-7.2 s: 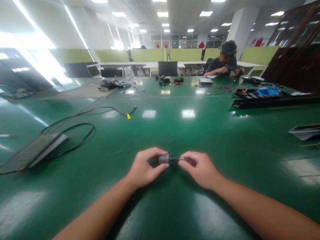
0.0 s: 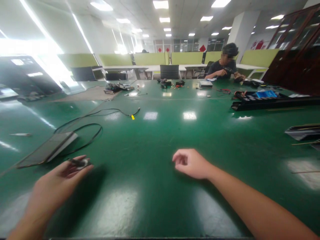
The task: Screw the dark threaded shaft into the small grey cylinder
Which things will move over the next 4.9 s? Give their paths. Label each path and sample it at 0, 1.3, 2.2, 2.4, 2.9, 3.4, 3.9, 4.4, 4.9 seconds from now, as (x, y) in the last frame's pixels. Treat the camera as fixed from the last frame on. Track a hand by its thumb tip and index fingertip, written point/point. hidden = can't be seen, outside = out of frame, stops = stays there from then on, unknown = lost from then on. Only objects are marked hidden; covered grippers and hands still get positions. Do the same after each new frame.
small grey cylinder with dark threaded shaft: (81, 163) (169, 161) (169, 162) (169, 161) (169, 161) (168, 161) stops
left hand: (100, 163)/(95, 155) (173, 167)/(173, 159) (173, 167)/(172, 159) (173, 167)/(172, 159) (172, 167)/(172, 158) (172, 166)/(172, 158) (171, 166)/(171, 158) stops

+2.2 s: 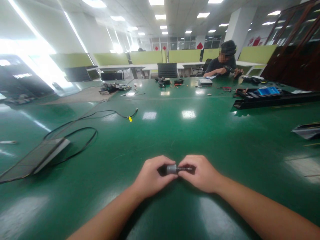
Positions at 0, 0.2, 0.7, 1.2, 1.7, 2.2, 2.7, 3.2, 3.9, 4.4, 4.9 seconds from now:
small grey cylinder with dark threaded shaft: (172, 169) (172, 169) (172, 169) (171, 169) (171, 169) (170, 168) (169, 167) (168, 166) (168, 165) stops
left hand: (176, 176)/(175, 166) (176, 176)/(175, 166) (176, 175)/(175, 165) (175, 174)/(175, 165) (175, 174)/(174, 165) (174, 173)/(173, 165) (173, 172)/(173, 163) (173, 171)/(172, 163) (171, 170)/(171, 161) stops
right hand: (181, 174)/(179, 172) (181, 174)/(179, 172) (181, 174)/(179, 172) (181, 173)/(179, 172) (181, 173)/(180, 171) (181, 172)/(180, 170) (182, 171)/(181, 169) (183, 169)/(182, 169) (184, 169)/(183, 167) stops

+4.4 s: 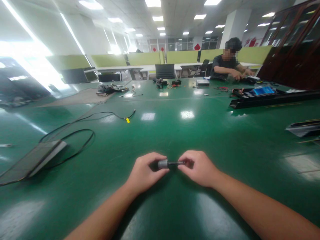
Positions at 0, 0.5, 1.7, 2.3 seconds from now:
small grey cylinder with dark threaded shaft: (163, 164) (163, 163) (162, 162) (158, 158)
left hand: (167, 170)/(167, 161) (166, 168)/(166, 160) (165, 167)/(165, 159) (163, 162)/(160, 155)

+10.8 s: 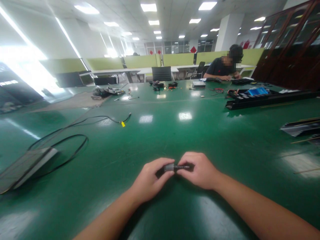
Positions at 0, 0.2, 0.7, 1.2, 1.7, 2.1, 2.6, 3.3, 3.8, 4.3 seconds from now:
small grey cylinder with dark threaded shaft: (170, 167) (169, 167) (169, 168) (169, 166) (167, 164) (166, 163) (165, 163) stops
right hand: (179, 171)/(179, 170) (179, 171)/(179, 170) (179, 171)/(179, 169) (180, 169)/(180, 168) (180, 168)/(181, 166) (181, 167)/(181, 165) (182, 166)/(182, 164) stops

